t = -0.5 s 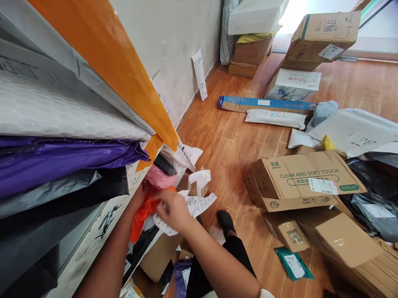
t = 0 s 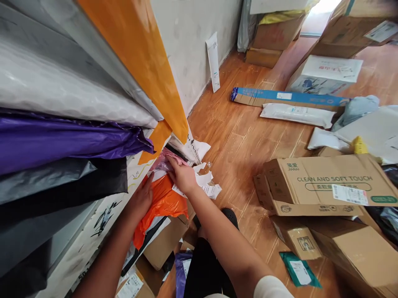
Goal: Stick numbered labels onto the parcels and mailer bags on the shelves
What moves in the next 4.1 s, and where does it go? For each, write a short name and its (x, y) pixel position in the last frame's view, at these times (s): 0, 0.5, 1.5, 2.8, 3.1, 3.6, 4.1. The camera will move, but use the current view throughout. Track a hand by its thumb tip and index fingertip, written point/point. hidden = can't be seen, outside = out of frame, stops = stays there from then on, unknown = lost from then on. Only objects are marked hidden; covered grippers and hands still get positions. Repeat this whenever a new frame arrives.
strip of numbered labels: (202, 184) (194, 182) (191, 184) hidden outside (207, 265) (174, 260)
orange mailer bag: (159, 205) (157, 209) (156, 214) outside outside (155, 217) (154, 212)
pink mailer bag: (165, 161) (162, 159) (164, 162) (162, 183) stops
white label 5018: hidden hidden hidden hidden outside (196, 245) (164, 241)
left hand: (151, 185)/(154, 173) (153, 190)/(149, 178) (153, 194)/(149, 182) unknown
right hand: (172, 171)/(168, 155) (158, 171)/(149, 160) (155, 171)/(147, 160) unknown

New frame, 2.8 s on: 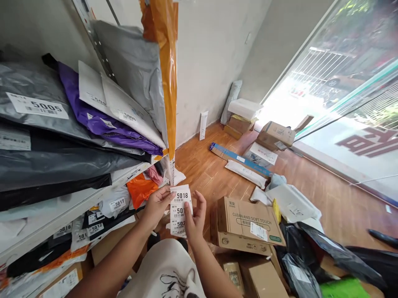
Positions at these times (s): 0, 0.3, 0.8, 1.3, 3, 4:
strip of numbered labels: (180, 212) (181, 209) (163, 211) (145, 213) (148, 215) (144, 214)
white label 5018: (181, 195) (183, 196) (162, 202) (144, 203) (148, 201) (143, 199)
left hand: (179, 193)/(178, 190) (178, 194)/(178, 200) (142, 192)/(139, 188) (142, 194)/(141, 194) unknown
right hand: (186, 202)/(192, 193) (181, 201)/(183, 190) (162, 198)/(162, 204) (144, 197)/(144, 203) (152, 196)/(150, 198) (143, 192)/(143, 198)

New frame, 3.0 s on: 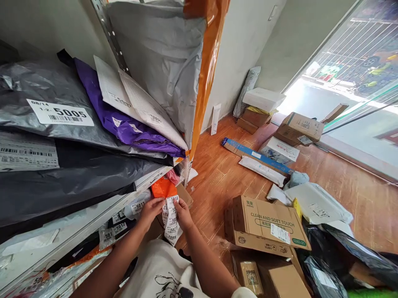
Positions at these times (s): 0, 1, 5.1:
strip of numbered labels: (171, 219) (165, 216) (183, 228)
right hand: (174, 199)/(171, 201) (163, 193)/(163, 200) (189, 216)/(193, 210)

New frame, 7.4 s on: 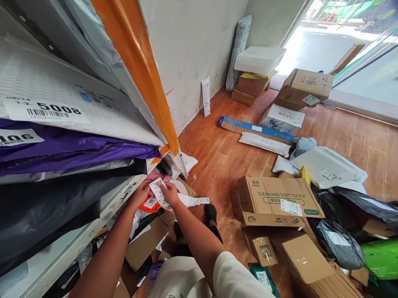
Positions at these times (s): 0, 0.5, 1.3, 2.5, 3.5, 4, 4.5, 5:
strip of numbered labels: (163, 195) (162, 199) (167, 183) (167, 189) (179, 185) (186, 192) (177, 184) (166, 180)
small black mailer bag: (165, 164) (165, 164) (165, 164) (165, 164) (162, 180) stops
white mailer bag: hidden hidden (177, 162) (177, 162) (171, 167) (168, 167) (166, 168) (172, 165)
left hand: (149, 183)/(154, 181) (151, 182)/(153, 180) (152, 177)/(158, 181) (154, 172)/(156, 173) (153, 175)/(160, 173) (152, 175)/(159, 173) (154, 173)/(160, 175) (158, 171)/(161, 175)
right hand: (157, 181)/(158, 188) (153, 183)/(157, 190) (161, 173)/(162, 179) (156, 178)/(163, 183) (176, 189)/(178, 190) (186, 184)/(182, 191) (175, 177)/(173, 180) (163, 172)/(163, 178)

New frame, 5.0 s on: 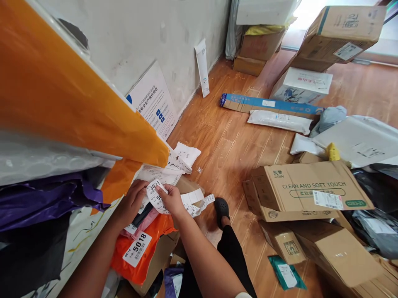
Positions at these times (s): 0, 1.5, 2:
strip of numbered labels: (159, 197) (167, 208) (254, 273)
right hand: (153, 187)/(154, 194) (170, 195)/(179, 207) (284, 291)/(270, 271)

